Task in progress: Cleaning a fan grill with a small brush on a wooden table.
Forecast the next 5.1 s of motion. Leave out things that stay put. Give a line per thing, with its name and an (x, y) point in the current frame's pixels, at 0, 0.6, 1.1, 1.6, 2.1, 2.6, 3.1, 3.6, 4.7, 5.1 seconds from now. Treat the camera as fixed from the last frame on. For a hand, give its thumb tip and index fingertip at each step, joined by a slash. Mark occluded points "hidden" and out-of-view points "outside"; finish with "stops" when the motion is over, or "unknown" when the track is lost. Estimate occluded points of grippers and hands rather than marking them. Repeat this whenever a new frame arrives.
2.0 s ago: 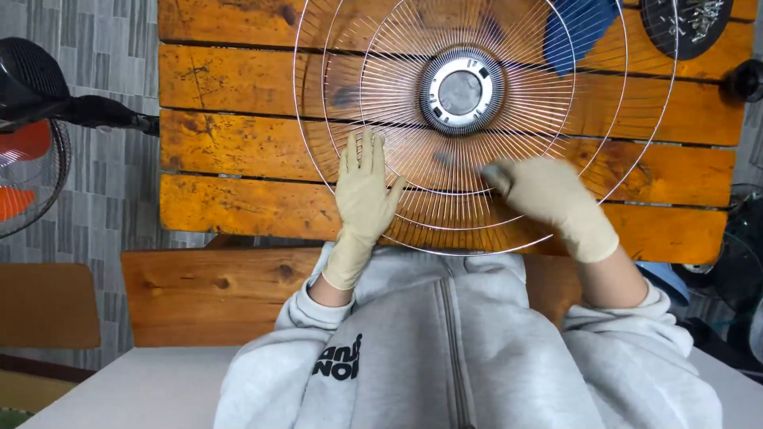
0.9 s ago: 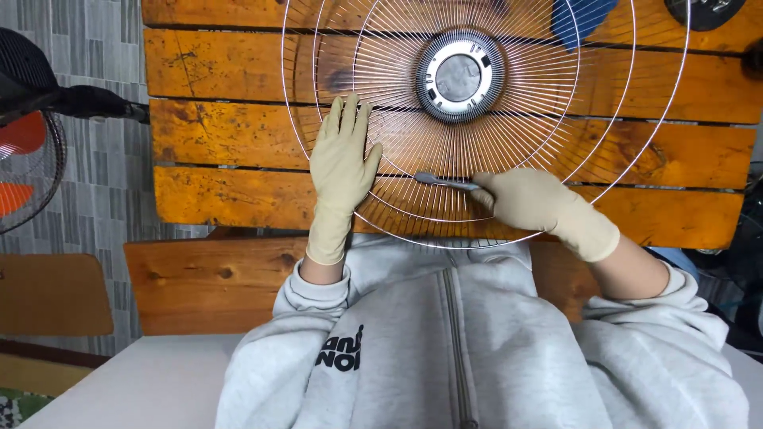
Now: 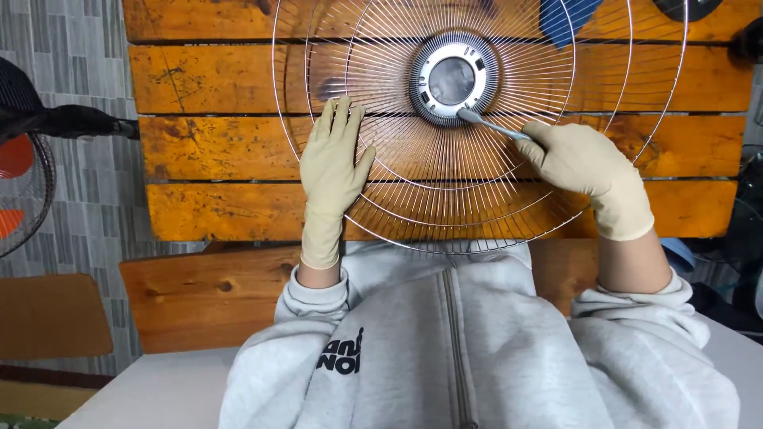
round metal wire fan grill: (452, 80) (458, 76) (443, 68) (453, 67) (457, 77) (459, 78) (454, 77) (454, 60) (443, 77) (447, 80)
small grey toothbrush: (497, 127) (491, 146) (475, 146) (463, 144) (458, 153) (459, 159) (484, 138) (474, 151) (468, 153) (480, 144)
left hand: (374, 146)/(360, 106) (382, 151)/(368, 106) (387, 158)/(361, 103) (378, 150)/(367, 87) (416, 180)/(396, 126) (412, 174)/(395, 116) (398, 161)/(386, 103) (405, 153)/(391, 97) (403, 165)/(392, 115) (408, 161)/(395, 114)
right hand: (518, 142)/(530, 146) (511, 151)/(519, 158) (497, 154)/(499, 159) (480, 159)/(488, 164) (475, 177)/(475, 175) (478, 173)/(485, 177) (504, 162)/(506, 160) (493, 164)/(509, 166) (487, 174)/(498, 173) (497, 161)/(510, 160)

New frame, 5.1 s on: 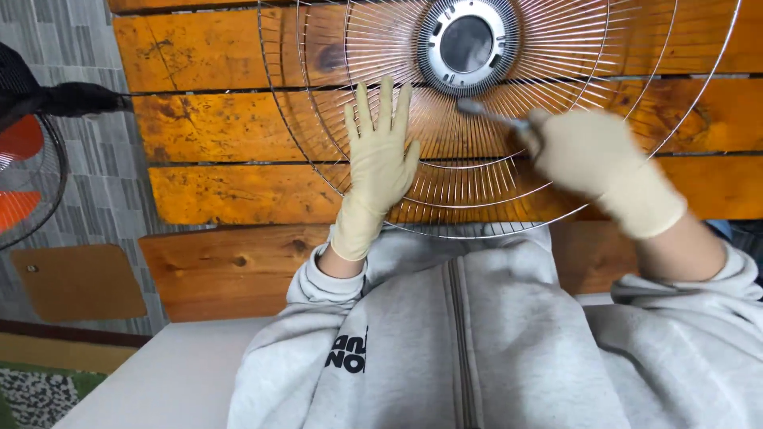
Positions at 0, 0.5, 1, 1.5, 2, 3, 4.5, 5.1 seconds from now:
small grey toothbrush: (501, 118) (493, 146) (495, 129) (488, 93) (497, 95) outside (447, 171) (462, 173)
left hand: (421, 138)/(407, 86) (440, 150)/(406, 84) (439, 147)/(404, 81) (432, 152)/(408, 83) (428, 153)/(413, 83) (424, 149)/(403, 75) (424, 175)/(387, 122) (428, 167)/(386, 121)
right hand: (520, 138)/(534, 136) (519, 153)/(530, 148) (512, 148)/(516, 145) (514, 107)/(522, 94) (523, 109)/(532, 104) (575, 27)/(607, 32) (490, 176)/(459, 156) (501, 180)/(468, 152)

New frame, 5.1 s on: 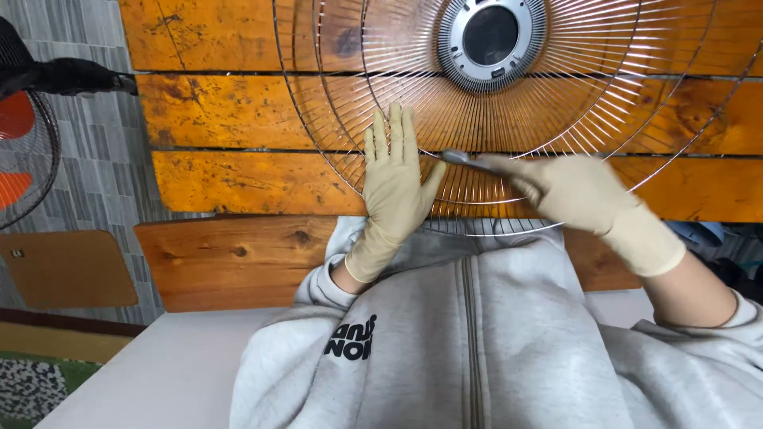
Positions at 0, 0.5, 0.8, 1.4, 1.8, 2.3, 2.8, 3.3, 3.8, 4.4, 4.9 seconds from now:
round metal wire fan grill: (490, 36) (490, 27) (492, 26) (477, 36) (482, 29) (482, 29) (486, 32) (486, 30) (486, 29) (477, 22) (478, 22)
small grey toothbrush: (482, 164) (515, 136) (520, 116) (484, 111) (507, 98) (480, 165) (531, 117) (519, 123) (525, 97) (495, 111) (488, 119)
left hand: (446, 158)/(407, 108) (444, 154)/(407, 105) (441, 149)/(405, 98) (410, 118)/(383, 62) (445, 161)/(408, 95) (453, 157)/(409, 94) (450, 155)/(409, 91) unknown
right hand: (522, 173)/(489, 143) (545, 152)/(519, 126) (547, 137)/(523, 118) (501, 123)/(526, 135) (522, 123)/(551, 135) (498, 160)/(540, 185) (543, 131)/(579, 152) (545, 118)/(576, 134) (532, 103)/(563, 123) (515, 119)/(532, 134) (503, 134)/(532, 153)

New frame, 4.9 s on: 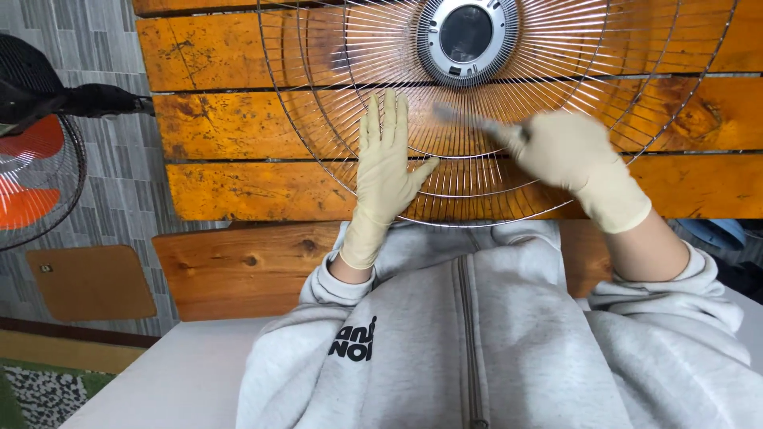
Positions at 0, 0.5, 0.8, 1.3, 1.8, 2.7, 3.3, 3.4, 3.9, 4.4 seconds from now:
round metal wire fan grill: (465, 33) (467, 33) (460, 31) (480, 39) (472, 34) (477, 37) (488, 29) (489, 20) (473, 9) (467, 14)
small grey toothbrush: (479, 123) (479, 111) (447, 158) (502, 88) (511, 96) (514, 143) (452, 139) (489, 107) (458, 132) (471, 120)
left hand: (440, 160)/(404, 97) (441, 160)/(404, 96) (439, 160)/(402, 95) (439, 155)/(410, 95) (444, 155)/(407, 95) (441, 156)/(408, 95) (435, 138)/(399, 81) (440, 153)/(405, 96) (436, 147)/(397, 93) (434, 147)/(397, 95)
right hand: (494, 136)/(524, 154) (489, 132)/(520, 150) (463, 166)/(490, 179) (527, 98)/(561, 124) (535, 102)/(569, 115) (538, 143)/(573, 158) (472, 148)/(498, 166) (502, 132)/(526, 149) (483, 143)/(504, 157) (489, 139)/(504, 145)

